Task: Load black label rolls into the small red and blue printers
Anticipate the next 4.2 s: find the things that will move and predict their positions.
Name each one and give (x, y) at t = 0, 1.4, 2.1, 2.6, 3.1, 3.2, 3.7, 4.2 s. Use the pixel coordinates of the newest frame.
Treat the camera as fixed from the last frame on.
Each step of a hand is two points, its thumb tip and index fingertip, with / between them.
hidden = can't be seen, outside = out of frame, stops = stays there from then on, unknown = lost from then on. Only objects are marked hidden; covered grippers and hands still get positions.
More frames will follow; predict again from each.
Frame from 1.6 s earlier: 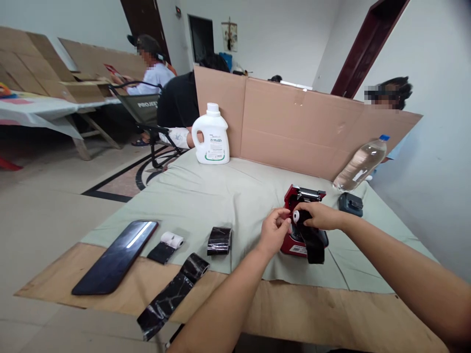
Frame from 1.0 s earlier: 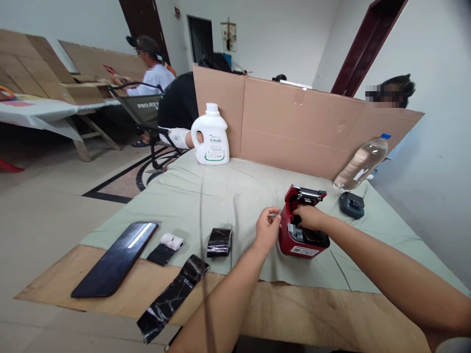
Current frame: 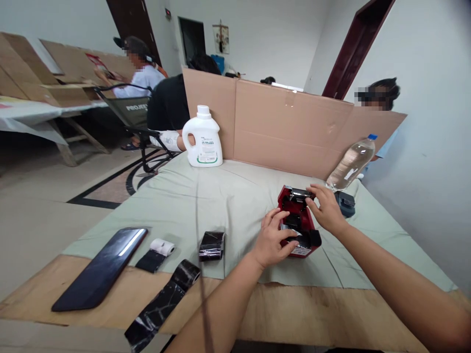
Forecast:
red label printer with black lid: (299, 224) (296, 226) (300, 221) (247, 177) (217, 175) stops
small dark blue label printer: (345, 204) (345, 204) (345, 204) (345, 204) (345, 204) (345, 204) (342, 201) (283, 215)
left hand: (296, 242)/(297, 236) (296, 237)/(294, 217) (279, 219)/(280, 210) (247, 222)/(251, 222) (246, 220)/(251, 220) (247, 220)/(251, 218) (260, 220)/(258, 218) (275, 215)/(268, 210)
right hand: (308, 199)/(305, 193) (317, 234)/(303, 225) (313, 229)/(303, 221) (259, 170)/(249, 174) (230, 163)/(226, 175) (238, 168)/(239, 177) (332, 202)/(349, 198) (283, 224)/(293, 205)

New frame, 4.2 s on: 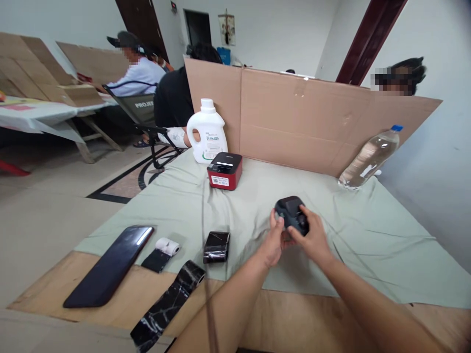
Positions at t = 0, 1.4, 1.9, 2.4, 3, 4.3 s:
small dark blue label printer: (291, 216) (293, 229) (299, 239) (299, 254) (297, 253) (296, 249)
small crinkled black label roll: hidden hidden (308, 255) (308, 255) (303, 257) (215, 263)
left hand: (283, 217)/(275, 210) (285, 220)/(286, 221) (290, 228)/(291, 229) (290, 223)/(286, 232) (283, 222)/(284, 224) (284, 229)/(286, 226)
right hand: (292, 227)/(302, 206) (303, 233)/(305, 213) unknown

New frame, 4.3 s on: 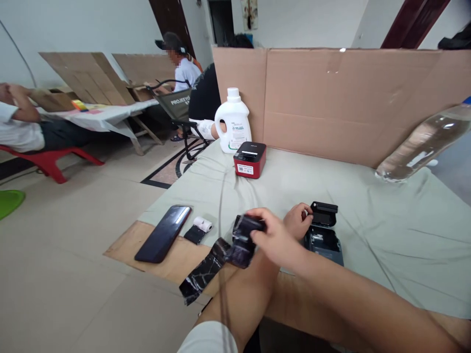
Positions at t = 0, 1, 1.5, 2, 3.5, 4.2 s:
small dark blue label printer: (323, 238) (323, 243) (323, 245) (324, 245) (328, 251) (330, 237)
small crinkled black label roll: (245, 240) (231, 209) stops
black label roll with short tail: hidden (265, 233) (326, 242) (325, 247) (331, 271) (331, 271)
right hand: (254, 232)/(246, 213) (276, 238)/(268, 222) (333, 242)/(326, 230) (331, 237)/(321, 228) (336, 235)/(334, 226) (337, 228)/(334, 222)

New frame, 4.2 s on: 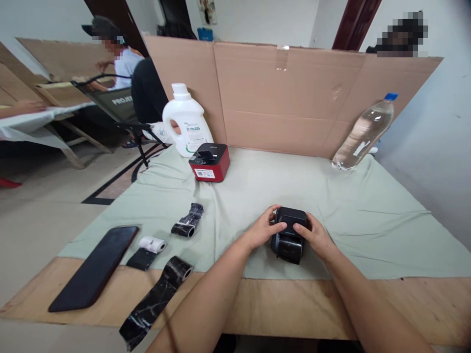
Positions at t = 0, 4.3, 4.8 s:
red label printer with black lid: (210, 162) (287, 217) (287, 218)
small dark blue label printer: (289, 233) (348, 186) (348, 186)
right hand: (294, 223)/(294, 217) (296, 235)/(307, 201) (295, 241)/(312, 200)

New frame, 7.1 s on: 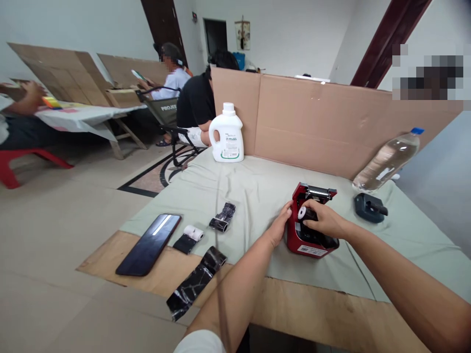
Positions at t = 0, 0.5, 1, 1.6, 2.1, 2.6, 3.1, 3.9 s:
red label printer with black lid: (311, 226) (311, 221) (309, 222) (313, 214) (313, 223) (313, 223) (310, 222) (317, 223)
black label roll with dark tail: (309, 219) (212, 251) (196, 258) stops
black label roll with long marbled tail: (197, 281) (197, 281) (197, 281) (292, 283) (311, 224) (311, 225) (314, 230) (315, 233)
left hand: (291, 210)/(295, 200) (289, 208)/(294, 201) (292, 210)/(294, 201) (297, 215)/(294, 200) (299, 215)/(294, 201) (299, 215)/(295, 201) (298, 215)/(295, 200) (315, 235)/(316, 230)
right hand: (305, 220)/(300, 211) (211, 239)/(217, 231) (213, 251)/(221, 239) (312, 310)/(283, 282) (318, 220)/(312, 211) (314, 218)/(309, 211) (313, 246)/(308, 228) (333, 197)/(330, 183)

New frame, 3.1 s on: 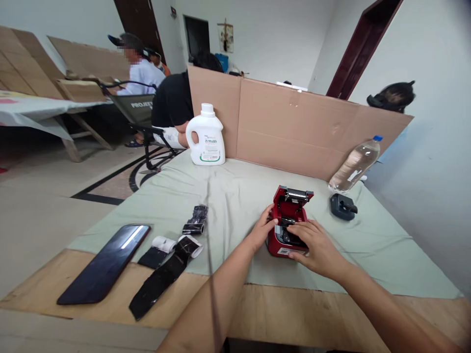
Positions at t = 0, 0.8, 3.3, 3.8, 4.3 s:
red label printer with black lid: (289, 226) (294, 226) hidden (222, 170) (222, 170)
small dark blue label printer: (342, 207) (342, 207) (342, 207) (342, 207) (328, 205)
left hand: (278, 219)/(275, 204) (293, 238)/(295, 233) unknown
right hand: (292, 249)/(287, 231) (310, 199)/(307, 186) unknown

